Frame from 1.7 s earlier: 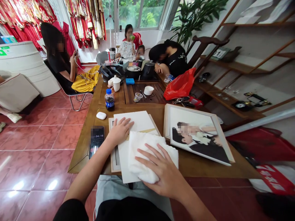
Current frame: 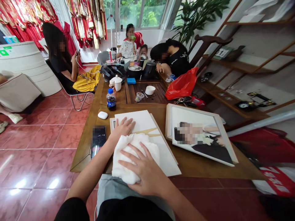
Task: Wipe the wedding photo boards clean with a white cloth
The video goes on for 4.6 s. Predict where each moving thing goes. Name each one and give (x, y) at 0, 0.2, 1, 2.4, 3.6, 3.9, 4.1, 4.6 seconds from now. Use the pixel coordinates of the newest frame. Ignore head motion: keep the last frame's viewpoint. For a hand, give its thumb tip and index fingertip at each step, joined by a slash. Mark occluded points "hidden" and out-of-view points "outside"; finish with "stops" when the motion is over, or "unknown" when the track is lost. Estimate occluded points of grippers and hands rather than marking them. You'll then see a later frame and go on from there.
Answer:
folded white cloth: (135, 157) (140, 155) (141, 154) (135, 155) (153, 133) (149, 121) (146, 117) (152, 122)
left hand: (129, 129)/(135, 123) (130, 130)/(135, 123) (130, 129)/(136, 123) (128, 129)/(135, 122) (127, 131)/(135, 124) (129, 131)/(137, 125) (129, 131)/(138, 126) (138, 134)/(135, 123)
right hand: (129, 184)/(118, 163) (136, 180)/(124, 161) (135, 178)/(125, 159) (128, 184)/(119, 163) (144, 133)/(142, 124) (139, 117)/(139, 113) (135, 114)/(135, 110) (140, 126)/(137, 119)

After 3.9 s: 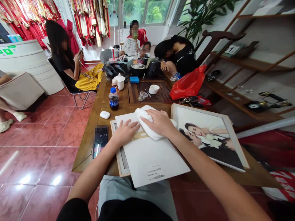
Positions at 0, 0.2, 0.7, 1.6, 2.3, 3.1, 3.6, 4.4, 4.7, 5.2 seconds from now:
folded white cloth: (152, 122) (150, 117) (155, 123) (167, 141) (159, 129) (170, 150) (148, 142) (177, 143) (161, 143) (160, 140)
white photo board with gold stand: (149, 145) (148, 145) (149, 145) (150, 151) (152, 151) (151, 151) (148, 151) (152, 151) stops
left hand: (131, 132)/(140, 126) (132, 132)/(141, 126) (141, 135)/(138, 124) (146, 154)/(137, 123) (151, 156)/(135, 125) (148, 153)/(134, 125) (138, 153)/(136, 127) (143, 156)/(135, 125) stops
right hand: (142, 117)/(142, 113) (138, 114)/(138, 110) (143, 126)/(140, 119) (156, 157)/(147, 144) (150, 129)/(146, 120) (161, 168)/(151, 157) (140, 156)/(130, 144) (165, 148)/(158, 137) (152, 153)/(142, 140) (151, 154)/(141, 142)

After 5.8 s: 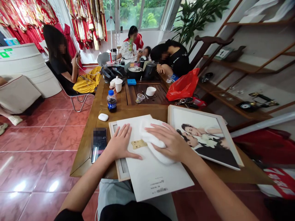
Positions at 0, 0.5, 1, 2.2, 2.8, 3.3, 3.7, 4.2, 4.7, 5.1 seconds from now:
folded white cloth: (159, 140) (159, 134) (154, 128) (152, 124) (159, 138) (173, 170) (167, 145) (154, 126) (161, 135) (173, 153)
right hand: (152, 143)/(144, 132) (146, 142)/(138, 134) (145, 129)/(140, 120) (137, 127)/(132, 121) (146, 157)/(136, 147) (165, 200)/(146, 182) (163, 139)/(158, 128) (138, 123)/(134, 117) (146, 141)/(139, 131) (157, 164)/(144, 151)

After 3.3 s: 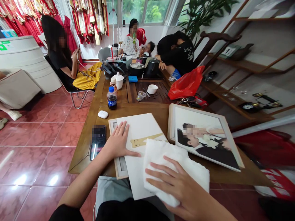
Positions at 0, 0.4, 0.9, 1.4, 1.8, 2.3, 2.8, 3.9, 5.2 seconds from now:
folded white cloth: (173, 170) (168, 145) (155, 125) (162, 134) (173, 152) (180, 171) (153, 167) (150, 172) (162, 162)
left hand: (143, 158)/(130, 125) (142, 159)/(129, 125) (142, 158)/(130, 124) (142, 159)/(129, 125) (142, 157)/(130, 124) (141, 155)/(130, 124) (132, 139)/(130, 126) stops
right hand: (163, 199)/(145, 181) (163, 138)/(159, 127) (138, 121)/(135, 115) (146, 139)/(139, 129) (156, 163)/(143, 149) (164, 178)/(152, 161) (141, 187)/(123, 170) (133, 203)/(120, 180) (142, 170)/(133, 156)

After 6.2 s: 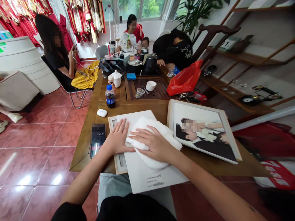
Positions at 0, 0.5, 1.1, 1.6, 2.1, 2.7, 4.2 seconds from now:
folded white cloth: (153, 141) (169, 139) (148, 132) (161, 129) (147, 123) (153, 122) (161, 132)
left hand: (138, 149)/(129, 123) (141, 153)/(129, 122) (140, 152)/(131, 123) (140, 152)/(130, 122) stops
right hand: (136, 148)/(128, 138) (152, 138)/(146, 130) (133, 139)/(125, 131) (145, 124)/(141, 119) (130, 121)/(126, 115) (137, 121)/(132, 116) (144, 125)/(139, 118)

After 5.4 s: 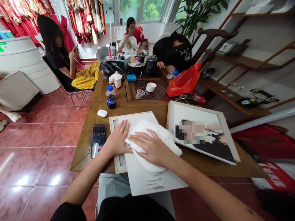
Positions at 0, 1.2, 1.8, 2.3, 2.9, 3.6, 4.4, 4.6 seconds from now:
folded white cloth: (152, 145) (160, 143) (155, 136) (154, 132) (152, 126) (155, 124) (156, 139) (153, 142)
left hand: (138, 150)/(132, 124) (141, 153)/(131, 123) (142, 155)/(131, 123) (142, 154)/(131, 124) (142, 154)/(130, 123) (141, 155)/(131, 123) (141, 154)/(131, 123) (138, 153)/(131, 124)
right hand: (136, 150)/(127, 140) (143, 148)/(135, 139) (149, 133)/(142, 123) (139, 136)/(133, 128) (136, 122)/(132, 116) (139, 123)/(133, 117) (142, 143)/(134, 137) (140, 154)/(131, 143)

